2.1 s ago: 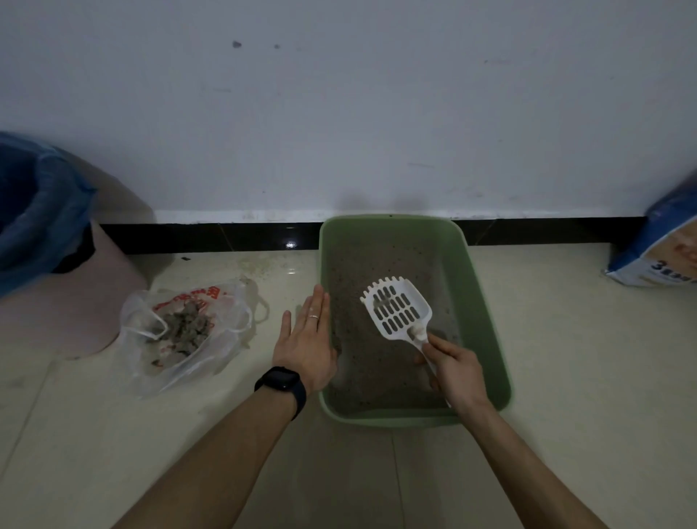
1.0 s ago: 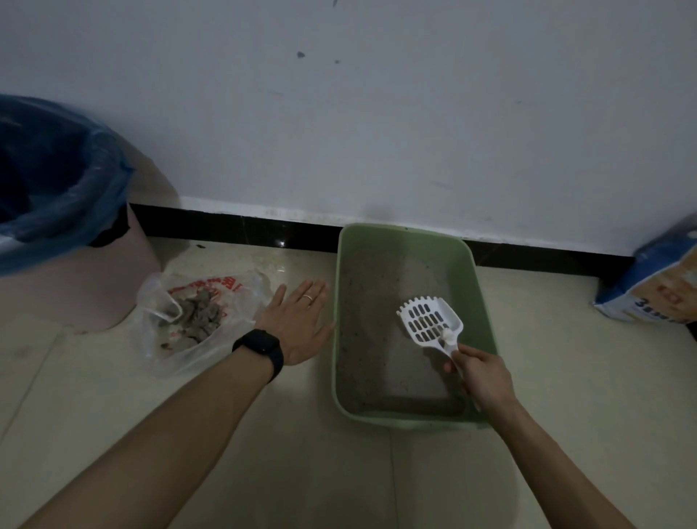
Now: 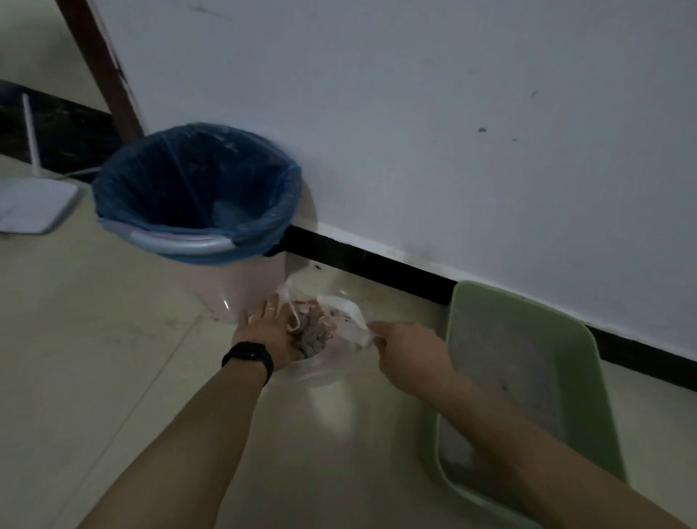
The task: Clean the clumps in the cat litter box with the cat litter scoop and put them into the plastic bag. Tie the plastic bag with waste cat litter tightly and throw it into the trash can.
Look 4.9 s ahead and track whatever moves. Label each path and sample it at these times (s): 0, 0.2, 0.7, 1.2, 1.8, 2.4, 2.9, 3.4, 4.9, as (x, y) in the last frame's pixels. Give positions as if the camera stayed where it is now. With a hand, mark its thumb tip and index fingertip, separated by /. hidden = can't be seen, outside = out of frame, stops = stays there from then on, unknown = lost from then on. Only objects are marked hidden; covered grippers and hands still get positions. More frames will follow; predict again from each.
white slotted litter scoop: (351, 324) (336, 312) (314, 275) (328, 281) stops
translucent plastic bag of litter clumps: (319, 336) (319, 336) (319, 336) (320, 335) (326, 329) (358, 310) (370, 287) (360, 336) (334, 350)
left hand: (301, 339)/(287, 297) (301, 344)/(288, 300) (294, 345)/(283, 308) (282, 324)/(281, 311) (287, 261)/(300, 283) (391, 215)/(405, 230) (387, 117)/(389, 113) (349, 224)/(375, 175) (233, 329)/(225, 341)
right hand: (379, 335)/(364, 324) (367, 327)/(354, 317) (343, 285)/(337, 279) (351, 306)/(395, 315) (369, 254)/(376, 269) (397, 202)/(402, 198) (419, 189)/(397, 218) (363, 214)/(372, 262) (438, 335)/(442, 348)

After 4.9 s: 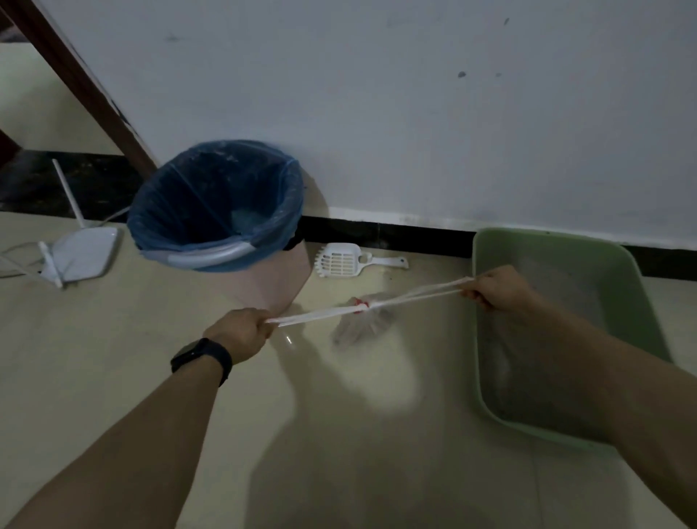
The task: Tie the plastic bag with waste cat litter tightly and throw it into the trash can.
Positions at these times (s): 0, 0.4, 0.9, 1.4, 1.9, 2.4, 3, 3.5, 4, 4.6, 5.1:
translucent plastic bag of litter clumps: (364, 321) (366, 328) (369, 324) (361, 299) (353, 316) (368, 316) (364, 342) (361, 355) (358, 358) (356, 350) (357, 353)
left hand: (271, 321)/(267, 332) (302, 318)/(311, 313) (354, 294)/(353, 297) (335, 276)/(348, 280) (317, 270)/(334, 283) (361, 289)/(355, 306) (373, 312)/(371, 313) (361, 330)/(365, 332) (361, 327)/(363, 327) (354, 310)/(356, 309) (342, 320)/(345, 325)
right hand: (460, 287)/(466, 298) (430, 277)/(425, 276) (390, 291)/(387, 304) (371, 262)/(362, 270) (378, 278)/(370, 288) (367, 297)/(363, 305) (377, 297)/(365, 305) (376, 319)/(372, 332) (368, 329)/(374, 316) (358, 305)/(366, 308) (375, 314)/(385, 319)

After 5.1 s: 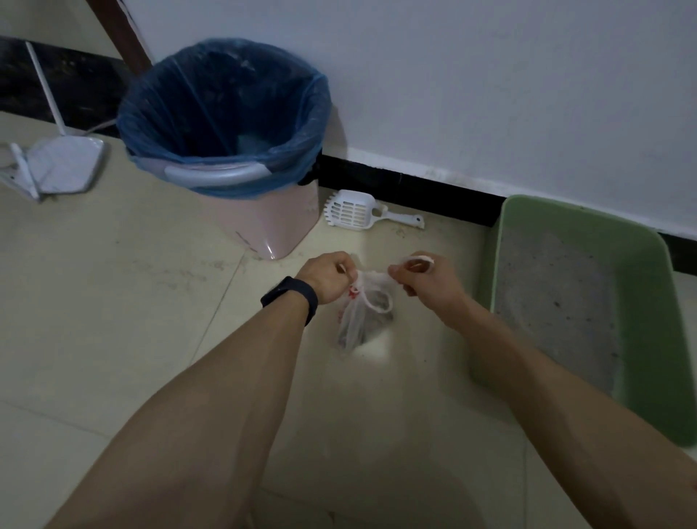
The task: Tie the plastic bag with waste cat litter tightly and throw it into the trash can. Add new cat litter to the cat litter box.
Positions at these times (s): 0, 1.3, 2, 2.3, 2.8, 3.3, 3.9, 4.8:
translucent plastic bag of litter clumps: (365, 308) (370, 245) (204, 71) (213, 111) (258, 133) stops
left hand: (353, 271)/(356, 277) (377, 218)/(373, 216) outside (191, 54)/(186, 46) (201, 126)/(194, 107) (269, 114)/(265, 83) unknown
right hand: (390, 268)/(401, 275) (386, 231)/(390, 212) (239, 86)/(254, 55) (246, 131)/(254, 119) (248, 142)/(255, 129) (339, 141)/(330, 129) unknown

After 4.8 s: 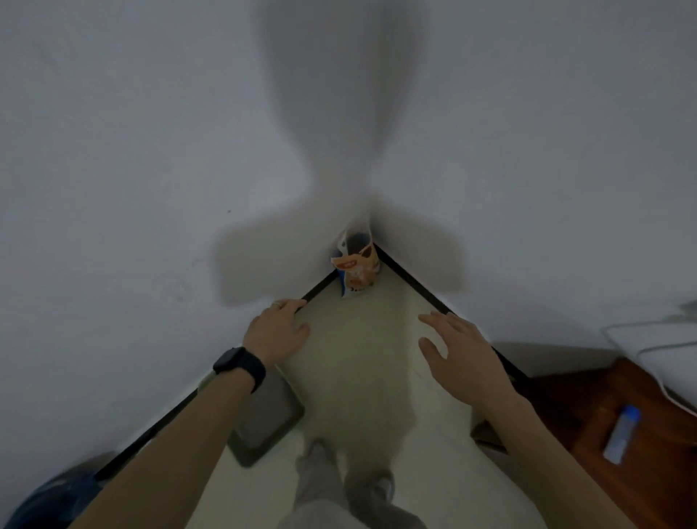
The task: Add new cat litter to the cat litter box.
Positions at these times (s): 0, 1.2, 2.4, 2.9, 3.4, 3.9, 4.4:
blue and orange cat litter bag: (356, 265) (358, 254) (386, 296) (322, 380) (294, 411) (208, 442) (247, 416)
left hand: (307, 323)/(304, 299) (351, 248)/(344, 246) (383, 298)/(372, 304) (314, 392)/(289, 346) (260, 449)/(268, 445) (171, 451)/(184, 449) (193, 413)/(207, 412)
right hand: (421, 338)/(420, 312) (361, 232)/(368, 237) (411, 299)/(412, 274) (336, 373)/(342, 379) (329, 445)/(338, 399) (268, 458)/(281, 398) (286, 438)/(294, 421)

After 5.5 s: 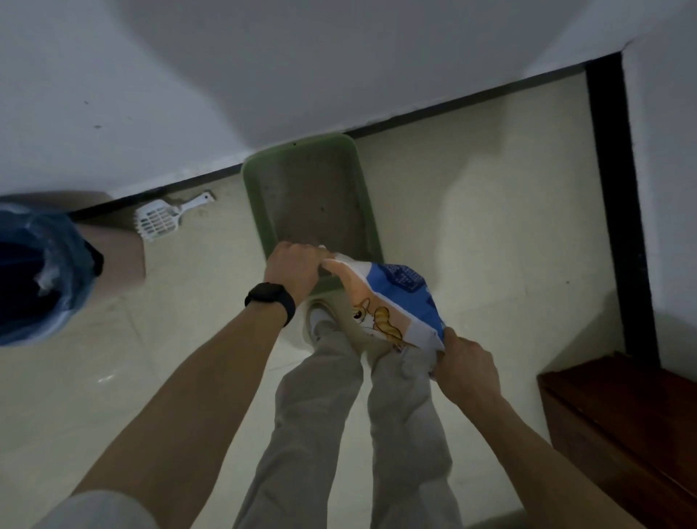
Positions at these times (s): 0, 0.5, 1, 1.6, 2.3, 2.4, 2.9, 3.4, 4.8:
blue and orange cat litter bag: (387, 303) (390, 296) (390, 314) (383, 281) (428, 290) (426, 287) (432, 292) (464, 282) (557, 116)
left hand: (320, 253)/(331, 248) (321, 255)/(339, 242) (344, 297)/(359, 289) (444, 334)/(440, 350) (512, 327)/(505, 321) (492, 326)/(500, 305) (414, 297)/(417, 288) (524, 297)/(511, 301) (630, 93)/(649, 38)
right hand: (441, 349)/(443, 343) (425, 352)/(433, 339) (439, 368)/(445, 357) (447, 349)/(464, 333) (488, 363)/(500, 370) (500, 347)/(489, 354) (530, 344)/(522, 344) (603, 331)/(587, 326) outside

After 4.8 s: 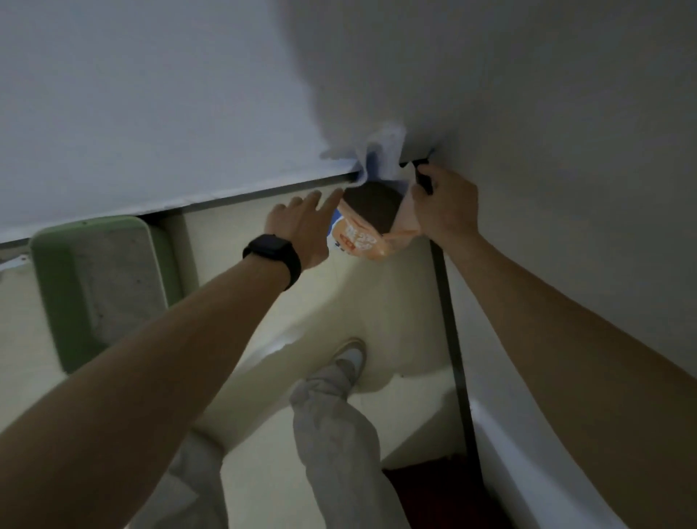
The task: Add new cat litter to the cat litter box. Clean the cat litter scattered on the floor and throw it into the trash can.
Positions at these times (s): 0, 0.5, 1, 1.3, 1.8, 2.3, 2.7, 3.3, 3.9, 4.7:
left hand: (317, 235)/(335, 183) (197, 346)/(205, 282) unknown
right hand: (421, 180)/(419, 175) (238, 377)/(257, 338) unknown

